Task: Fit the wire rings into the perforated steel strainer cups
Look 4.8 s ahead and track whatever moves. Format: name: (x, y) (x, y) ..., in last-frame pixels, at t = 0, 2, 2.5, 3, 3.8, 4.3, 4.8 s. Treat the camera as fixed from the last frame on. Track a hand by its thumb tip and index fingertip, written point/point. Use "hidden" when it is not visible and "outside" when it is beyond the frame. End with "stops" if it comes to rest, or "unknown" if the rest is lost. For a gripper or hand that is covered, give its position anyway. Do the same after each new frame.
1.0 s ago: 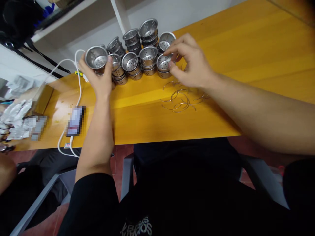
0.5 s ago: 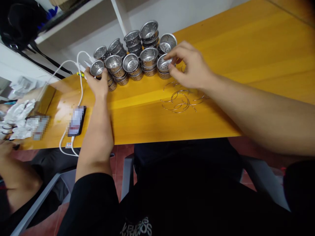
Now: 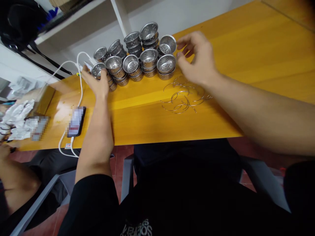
stack of steel strainer cups: (150, 42) hidden (231, 40) (233, 39) (237, 34) stops
perforated steel strainer cup: (149, 31) hidden (253, 10) (204, 35) (193, 53) (197, 55) (200, 57)
left hand: (100, 72)/(95, 67) (147, 82)/(144, 88) (147, 82)/(144, 87) (153, 91)/(150, 75) (155, 95)/(147, 68) stops

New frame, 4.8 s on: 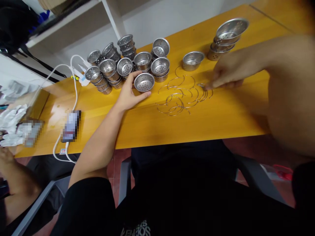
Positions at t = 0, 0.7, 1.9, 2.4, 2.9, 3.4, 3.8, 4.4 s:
left hand: (149, 98)/(141, 73) (150, 98)/(143, 75) (146, 97)/(140, 71) (147, 99)/(138, 73) (154, 102)/(145, 74) (157, 100)/(148, 76) (151, 98)/(148, 78) (153, 99)/(148, 78)

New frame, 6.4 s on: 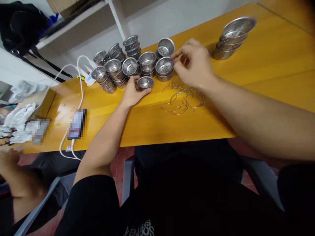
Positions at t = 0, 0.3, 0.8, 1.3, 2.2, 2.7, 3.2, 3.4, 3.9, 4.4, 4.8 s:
perforated steel strainer cup: (145, 83) (144, 80) (145, 76) stops
perforated steel strainer cup: (199, 59) (199, 59) (199, 59) (199, 59) (156, 67) (142, 76) (144, 77) (144, 78) (144, 82) (153, 81) (150, 84)
left hand: (151, 91)/(139, 78) (145, 89)/(135, 80) (143, 87)/(137, 86) (144, 84)/(138, 89) (155, 92)/(145, 67) (152, 86)/(140, 68) (149, 91)/(141, 70) (150, 91)/(141, 70) (153, 96)/(143, 73) (155, 95)/(149, 71) (158, 96)/(150, 75)
right hand: (173, 61)/(167, 62) (174, 64)/(167, 67) (158, 75)/(157, 62) (209, 40)/(205, 36) (163, 82)/(157, 84) (179, 91)/(181, 86) (182, 87)/(181, 90) (181, 85)/(180, 87) (168, 73)/(169, 74) (150, 75)/(162, 77) (149, 76)/(156, 76)

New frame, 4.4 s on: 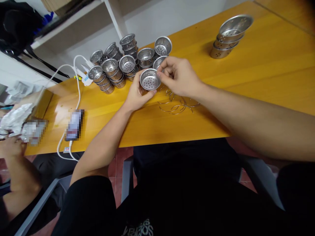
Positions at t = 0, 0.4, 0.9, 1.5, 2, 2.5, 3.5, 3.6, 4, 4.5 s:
perforated steel strainer cup: (150, 81) (147, 84) (150, 85) (152, 86) (147, 84) (149, 86) (147, 84) (147, 84) (145, 82) (131, 71)
left hand: (153, 95)/(147, 71) (156, 96)/(147, 74) (160, 98)/(151, 79) (162, 101)/(152, 77) (153, 95)/(152, 80) (157, 98)/(151, 81) (154, 95)/(147, 77) (154, 95)/(147, 77) (152, 97)/(146, 75) (138, 79)/(127, 63)
right hand: (147, 75)/(159, 76) (146, 76)/(153, 76) (146, 77)/(156, 79) (147, 77)/(155, 80) (150, 89)/(156, 83) (148, 94)/(157, 87) (152, 87)/(151, 81) (153, 87)/(151, 82) (153, 98)/(145, 90) (154, 76)/(156, 70)

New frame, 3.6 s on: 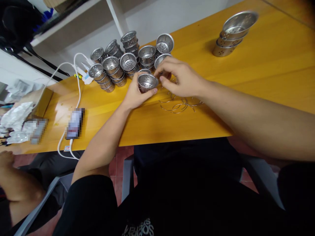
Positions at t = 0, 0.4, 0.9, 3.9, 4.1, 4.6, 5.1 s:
stack of steel strainer cups: (234, 33) (234, 33) (234, 33) (227, 32) (226, 32) (226, 34) (206, 43)
perforated steel strainer cup: (148, 83) (147, 80) (132, 69) (140, 70) stops
left hand: (155, 93)/(148, 75) (153, 96)/(147, 73) (138, 77)/(127, 61) (141, 84)/(136, 89) stops
right hand: (154, 85)/(152, 80) (154, 97)/(146, 88) (156, 74)/(158, 68) (212, 54)/(246, 13) (211, 55)/(247, 13) (210, 59)/(242, 19) unknown

